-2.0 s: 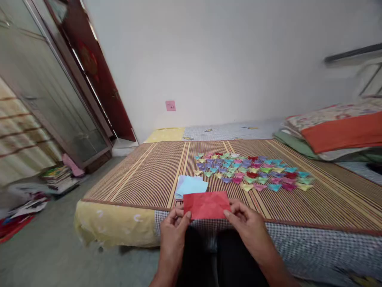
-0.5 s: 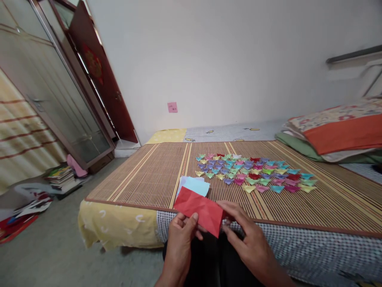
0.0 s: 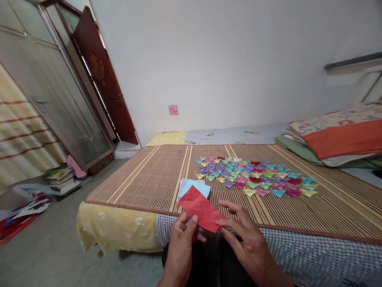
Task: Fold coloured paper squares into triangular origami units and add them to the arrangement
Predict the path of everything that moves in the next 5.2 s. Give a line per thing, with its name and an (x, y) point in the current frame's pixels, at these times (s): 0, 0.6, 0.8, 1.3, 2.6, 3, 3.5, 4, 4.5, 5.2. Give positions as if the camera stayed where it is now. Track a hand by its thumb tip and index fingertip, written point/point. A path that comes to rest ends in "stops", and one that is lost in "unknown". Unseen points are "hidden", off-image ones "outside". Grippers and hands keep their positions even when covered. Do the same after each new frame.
red origami paper: (202, 210) (203, 207) (203, 207) (211, 207) (199, 213) (202, 221) (204, 221) (204, 225) (218, 219) (207, 234)
left hand: (201, 214)/(202, 215) (209, 215)/(211, 213) (210, 215)/(212, 218) (207, 217)/(209, 214) (194, 214)/(194, 212) (203, 218)/(206, 218) (208, 226)/(209, 235) (214, 230)/(216, 236) (209, 233)/(208, 229) (204, 226)/(206, 233)
right hand: (225, 226)/(216, 228) (217, 218)/(223, 224) (217, 218)/(218, 208) (215, 214)/(217, 219) (216, 221)/(215, 229) (214, 222)/(218, 232) (216, 222)/(214, 216) (213, 225)/(209, 215) (220, 212)/(222, 223) (211, 221)/(210, 230)

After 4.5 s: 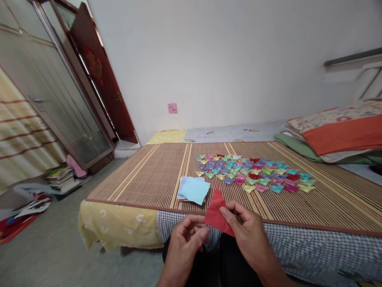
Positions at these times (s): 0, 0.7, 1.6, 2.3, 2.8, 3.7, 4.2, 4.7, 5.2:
red origami paper: (218, 214) (207, 228) (206, 224) (207, 224) (212, 222) (211, 225) (213, 224) (213, 235) (209, 227)
left hand: (209, 227)/(208, 223) (204, 220)/(206, 227) (202, 221)/(203, 224) (202, 218)/(203, 221) (204, 214)/(208, 213) (205, 232)/(209, 216) (212, 222)/(207, 219) (209, 217)/(208, 223) (208, 215)/(208, 217)
right hand: (219, 207)/(221, 218) (211, 215)/(210, 224) (209, 223)/(209, 226) (210, 224)/(207, 214) (215, 216)/(212, 224) (226, 213)/(215, 209) (217, 213)/(219, 220) (209, 223)/(214, 231) (210, 221)/(212, 226)

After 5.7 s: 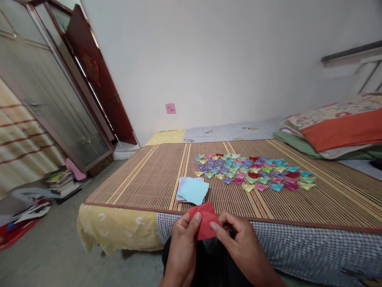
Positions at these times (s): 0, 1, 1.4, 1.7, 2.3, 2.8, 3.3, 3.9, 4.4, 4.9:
red origami paper: (205, 222) (207, 239) (211, 246) (209, 239) (201, 228) (202, 234) (197, 229) (196, 230) (194, 232) (196, 239)
left hand: (203, 212)/(209, 209) (213, 229)/(211, 236) (216, 239)/(207, 251) (209, 228)/(209, 241) (197, 217)/(205, 223) (198, 219)/(207, 222) (186, 208)/(200, 218) (194, 222)/(198, 221) (199, 222)/(192, 230) (198, 224)/(192, 238)
right hand: (212, 221)/(222, 236) (209, 228)/(207, 227) (209, 216)/(214, 235) (204, 222)/(209, 231) (204, 222)/(215, 233) (204, 222)/(214, 232) (206, 233)/(200, 231) (204, 219)/(207, 229) (201, 220)/(209, 232) (200, 223)/(202, 232)

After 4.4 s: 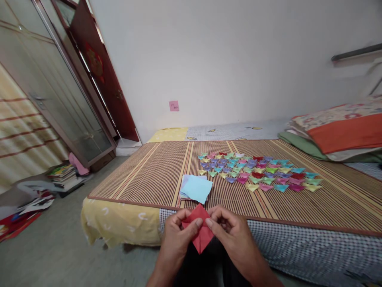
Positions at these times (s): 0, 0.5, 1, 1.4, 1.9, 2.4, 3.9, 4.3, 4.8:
red origami paper: (200, 229) (202, 235) (203, 239) (202, 239) (201, 238) (202, 238) (207, 237) stops
left hand: (205, 218)/(197, 226) (204, 221)/(197, 234) (208, 227)/(201, 241) (206, 227)/(198, 240) (206, 227)/(198, 240) (205, 229)/(198, 241) (214, 232)/(203, 237) (215, 229)/(205, 238) (211, 225)/(208, 239)
right hand: (206, 217)/(214, 229) (206, 220)/(208, 229) (210, 221)/(208, 220) (211, 221)/(210, 222) (209, 223)/(209, 228) (208, 224)/(211, 234) (211, 221)/(218, 234) (210, 220)/(216, 234) (208, 217)/(211, 230)

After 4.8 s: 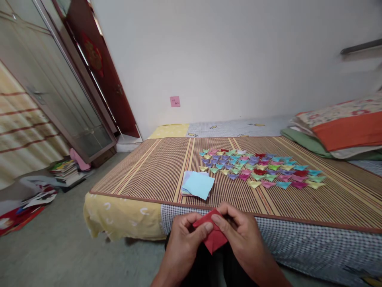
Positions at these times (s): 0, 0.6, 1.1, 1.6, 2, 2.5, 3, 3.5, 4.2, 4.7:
red origami paper: (212, 231) (214, 235) (212, 230) (213, 226) (215, 229) (219, 236) (218, 238) (218, 215) (227, 205) (224, 198)
light blue paper square: (199, 185) (199, 185) (199, 185) (199, 185) (199, 185) (199, 185) (199, 185) (199, 185) (194, 157) (200, 176)
left hand: (215, 221)/(211, 234) (217, 231)/(209, 239) (215, 224)/(216, 224) (214, 221)/(215, 220) (215, 222)/(217, 217) (223, 229)/(214, 239) (221, 224)/(211, 239) (183, 171)/(183, 171) (184, 177)/(189, 175) (185, 194)/(193, 192)
right hand: (212, 213)/(214, 226) (208, 219)/(212, 230) (207, 220)/(215, 228) (214, 212)/(215, 219) (224, 205)/(224, 215) (217, 216)/(215, 226) (220, 218)/(213, 219) (216, 201)/(218, 204) (227, 194)/(225, 196) (224, 186)/(223, 188)

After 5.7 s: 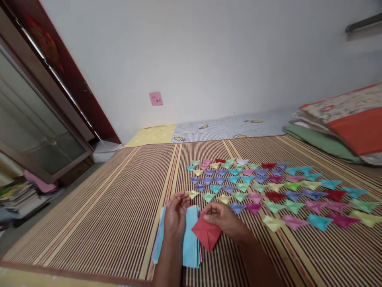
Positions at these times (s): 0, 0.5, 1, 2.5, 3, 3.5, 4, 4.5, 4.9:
red origami paper: (207, 231) (209, 215) (205, 207) (205, 209) (206, 210) (209, 209) (213, 209) (198, 207) (196, 205)
left hand: (183, 195)/(183, 194) (213, 208)/(207, 211) (209, 200)/(205, 204) (207, 199)/(205, 206) (206, 198)/(199, 198) (213, 204)/(206, 210) (203, 200)/(205, 212) (203, 202)/(202, 201) (201, 199)/(199, 198)
right hand: (203, 217)/(205, 216) (207, 200)/(207, 202) (206, 197)/(209, 201) (208, 195)/(211, 202) (208, 195)/(212, 202) (211, 194)/(217, 200) (214, 194)/(219, 199) (202, 200)/(208, 205) (206, 195)/(206, 201)

